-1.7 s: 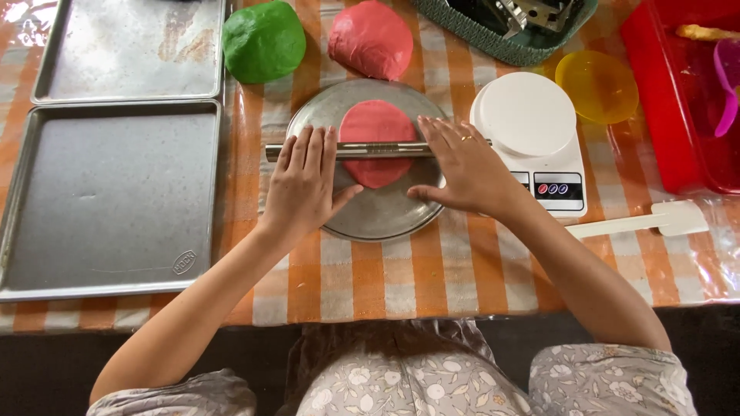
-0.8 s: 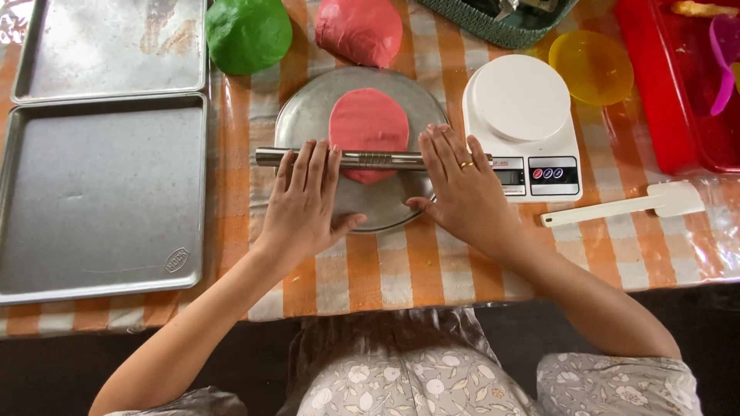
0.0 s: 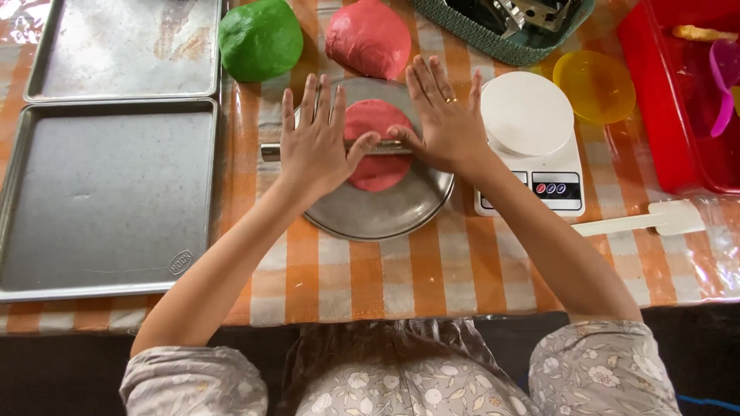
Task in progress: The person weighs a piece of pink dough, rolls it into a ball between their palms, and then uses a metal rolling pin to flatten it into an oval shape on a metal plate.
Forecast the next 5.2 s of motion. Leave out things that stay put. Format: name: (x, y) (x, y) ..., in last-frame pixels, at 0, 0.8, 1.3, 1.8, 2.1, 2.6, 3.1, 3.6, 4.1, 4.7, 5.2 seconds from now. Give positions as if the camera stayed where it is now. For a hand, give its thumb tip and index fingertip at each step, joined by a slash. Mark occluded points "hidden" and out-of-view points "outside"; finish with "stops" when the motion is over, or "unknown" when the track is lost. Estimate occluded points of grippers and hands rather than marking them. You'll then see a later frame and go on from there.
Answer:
metal rolling pin: (377, 148) (375, 153) (376, 119) (379, 108) (376, 109) (377, 94) (376, 129) (377, 92) (377, 122) (379, 128) (378, 136)
left hand: (379, 135)/(342, 84) (365, 152)/(340, 109) (362, 86)/(354, 56) (354, 51)/(347, 31) (366, 103)/(346, 53) (357, 68)/(345, 30) (353, 164)/(339, 115) (353, 68)/(343, 39) (348, 150)/(341, 109) (355, 157)/(335, 119) (351, 155)/(333, 116)
right hand: (388, 128)/(409, 67) (390, 152)/(403, 101) (386, 91)/(397, 34) (401, 46)/(408, 9) (389, 109)/(408, 59) (387, 77)/(407, 38) (396, 174)/(404, 122) (395, 73)/(412, 38) (408, 147)/(411, 105) (412, 184)/(427, 110) (413, 149)/(431, 100)

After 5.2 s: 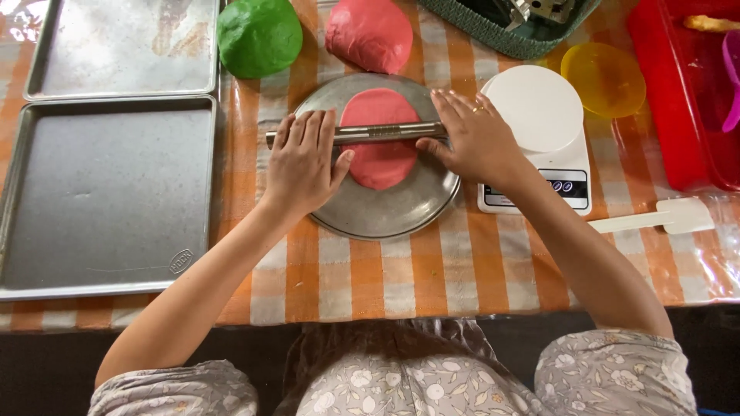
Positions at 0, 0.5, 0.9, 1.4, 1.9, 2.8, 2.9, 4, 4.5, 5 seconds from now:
metal rolling pin: (379, 133) (382, 148) (383, 158) (382, 165) (383, 171) (383, 182) (383, 185) (630, 51) (692, 76) (726, 89)
left hand: (351, 153)/(333, 113) (355, 164)/(333, 143) (354, 191)/(336, 156) (354, 203)/(339, 164) (367, 223)/(344, 162) (323, 195)/(340, 178) (331, 195)/(338, 176) (405, 146)/(385, 97) (434, 140)/(407, 96) (375, 77)/(359, 49)
right hand: (415, 146)/(433, 95) (416, 200)/(432, 121) (414, 221)/(428, 142) (418, 213)/(437, 150) (419, 214)/(435, 150) (433, 191)/(433, 172) (439, 192)/(438, 177) (626, 117)/(658, 101) unknown

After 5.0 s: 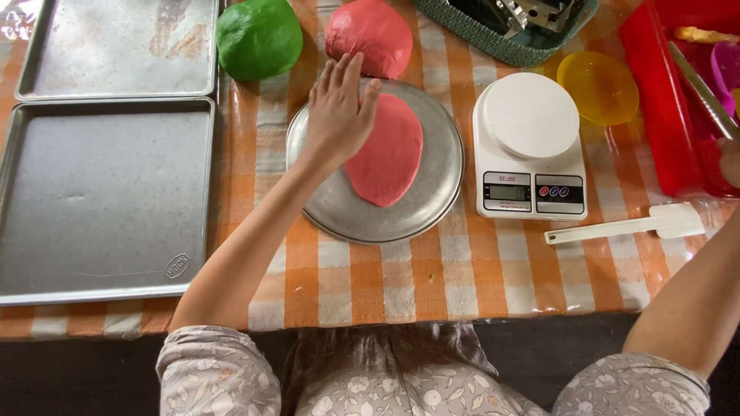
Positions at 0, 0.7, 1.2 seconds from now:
metal rolling pin: (711, 102) (718, 127) (718, 127)
left hand: (376, 85)/(360, 56) (354, 100)/(349, 82) (355, 100)/(354, 86)
right hand: (724, 126)/(717, 125) outside outside

